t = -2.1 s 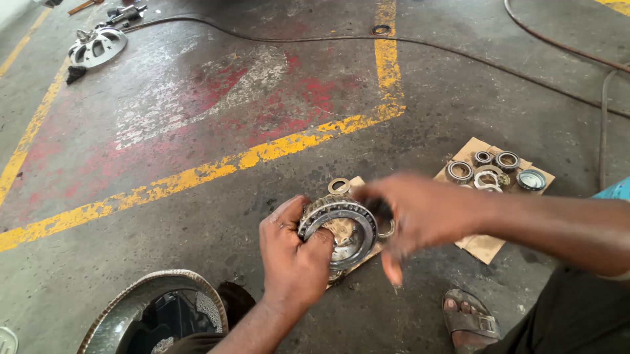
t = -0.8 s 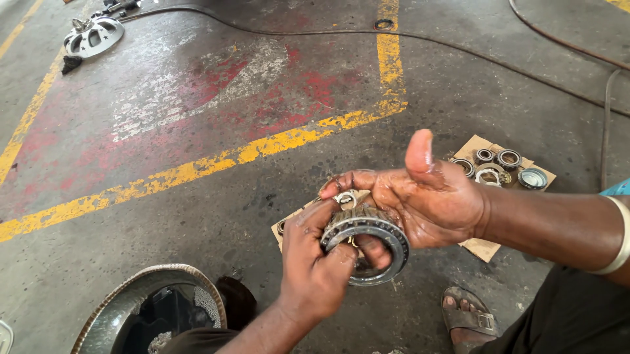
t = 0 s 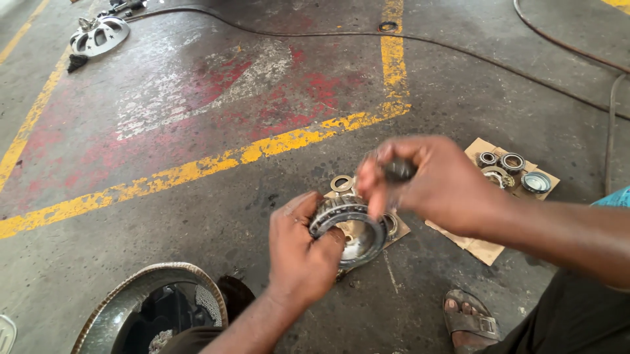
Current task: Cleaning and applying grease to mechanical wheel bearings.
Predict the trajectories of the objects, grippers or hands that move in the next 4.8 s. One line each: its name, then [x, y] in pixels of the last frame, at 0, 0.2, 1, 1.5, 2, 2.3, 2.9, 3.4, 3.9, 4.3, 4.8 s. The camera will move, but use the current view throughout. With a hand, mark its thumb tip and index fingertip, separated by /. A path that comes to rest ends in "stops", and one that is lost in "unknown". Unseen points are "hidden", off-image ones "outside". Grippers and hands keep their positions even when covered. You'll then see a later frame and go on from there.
large steel tapered roller bearing: [348, 232] [373, 243] [343, 233] [334, 228] [335, 229] [343, 226] [362, 245] [339, 218] [368, 241] [346, 235] [343, 240]
left hand: [333, 229]/[326, 223] [360, 239]/[357, 227] [331, 233]/[322, 216] [315, 226]/[312, 218] [317, 224]/[316, 221] [323, 228]/[316, 221] [338, 247]/[359, 232] [324, 222]/[323, 217] [353, 236]/[356, 214] [327, 231]/[314, 226] [328, 237]/[325, 225]
right hand: [373, 201]/[376, 178] [401, 155]/[334, 187] [368, 240]/[328, 195] [382, 245]/[362, 207] [401, 201]/[346, 180] [361, 241]/[332, 208] [421, 137]/[320, 205] [363, 229]/[336, 195] [397, 157]/[336, 186] [405, 137]/[367, 179] [361, 251]/[330, 219]

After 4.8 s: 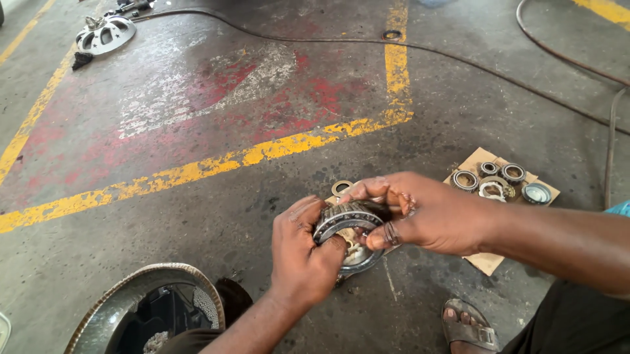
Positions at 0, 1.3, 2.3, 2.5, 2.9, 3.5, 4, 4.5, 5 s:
large steel tapered roller bearing: [350, 238] [343, 233] hidden hidden [366, 107] [407, 151] [411, 155] [425, 159] [413, 155]
right hand: [368, 249]/[337, 216] [372, 227]/[326, 195] [327, 112]/[310, 120] [363, 10]/[324, 53] outside/[326, 63] [518, 48]/[411, 109] [428, 159]/[410, 139] [521, 62]/[415, 123] [445, 150]/[410, 119]

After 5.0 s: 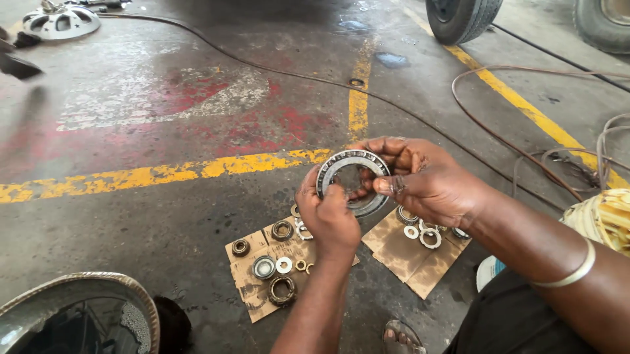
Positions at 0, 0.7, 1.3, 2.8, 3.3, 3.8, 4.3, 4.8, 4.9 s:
large steel tapered roller bearing: [353, 184] [368, 193] [366, 192] [349, 184] [361, 189] [355, 182] [369, 193] stops
left hand: [341, 185]/[342, 170] [355, 190]/[362, 177] [352, 185]/[360, 178] [333, 180]/[334, 180] [344, 184]/[354, 172] [334, 182]/[337, 173] [358, 186]/[359, 172] [351, 186]/[356, 184] [354, 187]/[353, 181]
right hand: [381, 179]/[353, 150] [426, 111]/[381, 137] [423, 124]/[366, 162] [372, 187]/[363, 161] [458, 118]/[339, 153] [373, 183]/[361, 156] [418, 120]/[348, 163] [421, 134]/[361, 163] [384, 188]/[360, 164]

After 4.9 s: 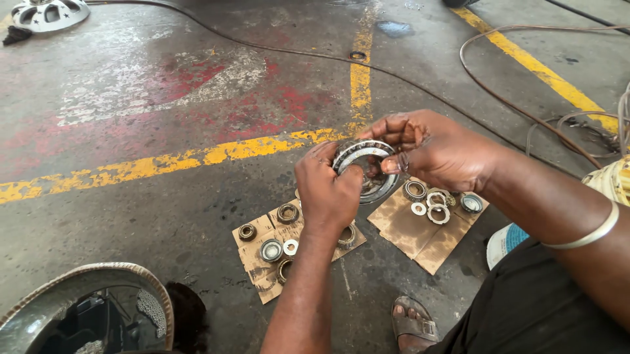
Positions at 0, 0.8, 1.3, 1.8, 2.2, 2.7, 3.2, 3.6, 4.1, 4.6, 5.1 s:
large steel tapered roller bearing: [366, 172] [366, 173] [349, 163] [356, 175] [356, 163] [406, 192] [368, 170] [334, 148] [357, 149] [350, 148] [354, 160]
left hand: [351, 165]/[350, 159] [350, 168]/[367, 161] [333, 162]/[342, 158] [344, 162]/[346, 172] [340, 163]/[347, 163] [382, 176]/[391, 158] [361, 156]/[373, 149] [319, 148]/[322, 132] [371, 162]/[371, 148] [292, 133]/[323, 105] [281, 138]/[349, 115]
right hand: [382, 164]/[357, 141] [439, 78]/[349, 148] [425, 104]/[405, 111] [388, 269]/[356, 153] [449, 158]/[425, 162] [420, 144]/[359, 103] [434, 187]/[367, 159] [424, 255]/[372, 190] [393, 158]/[356, 117] [375, 193]/[362, 104] [374, 209]/[344, 120]

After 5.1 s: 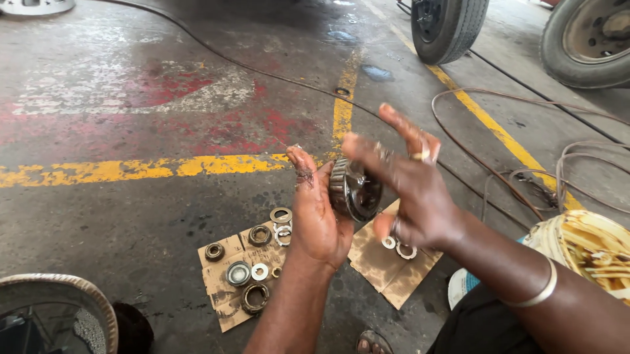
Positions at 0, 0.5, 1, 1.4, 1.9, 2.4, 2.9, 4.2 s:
large steel tapered roller bearing: [355, 189] [347, 185] [353, 179] [377, 198] [360, 177] [336, 147] [339, 150] [349, 152]
left hand: [288, 159]/[353, 146] [278, 157]/[348, 146] [282, 157]/[343, 143] [305, 160]/[384, 161] [271, 151]/[364, 150] [294, 154]/[316, 131] [313, 165]/[321, 149] [369, 172]/[358, 149]
right hand: [379, 239]/[354, 150] [353, 252]/[342, 160] [448, 228]/[390, 158] [424, 189]/[372, 151] [408, 298]/[361, 231] [359, 251]/[380, 142] [407, 224]/[376, 143] [516, 199]/[440, 130]

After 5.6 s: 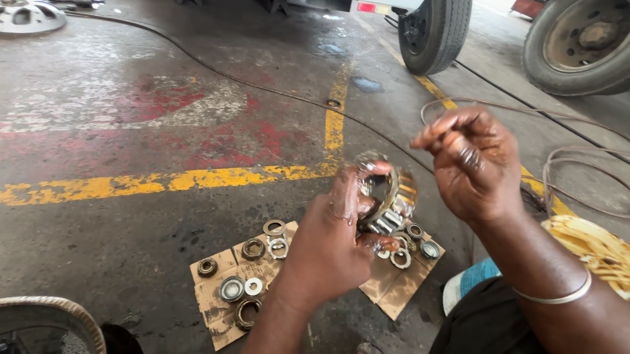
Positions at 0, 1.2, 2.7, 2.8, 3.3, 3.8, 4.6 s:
large steel tapered roller bearing: [386, 199] [358, 188] [427, 205] [413, 201] [418, 193] [388, 180] [358, 187]
left hand: [379, 230]/[379, 164] [380, 221]/[312, 118] [407, 245]/[397, 152] [402, 242]/[386, 147] [397, 234]/[369, 130] [377, 217]/[360, 118] [385, 213]/[316, 119]
right hand: [462, 131]/[447, 137] [412, 276]/[404, 189] [436, 186]/[408, 165] [419, 201]/[420, 161] [386, 194]/[389, 154] [454, 147]/[403, 159] [384, 299]/[373, 197]

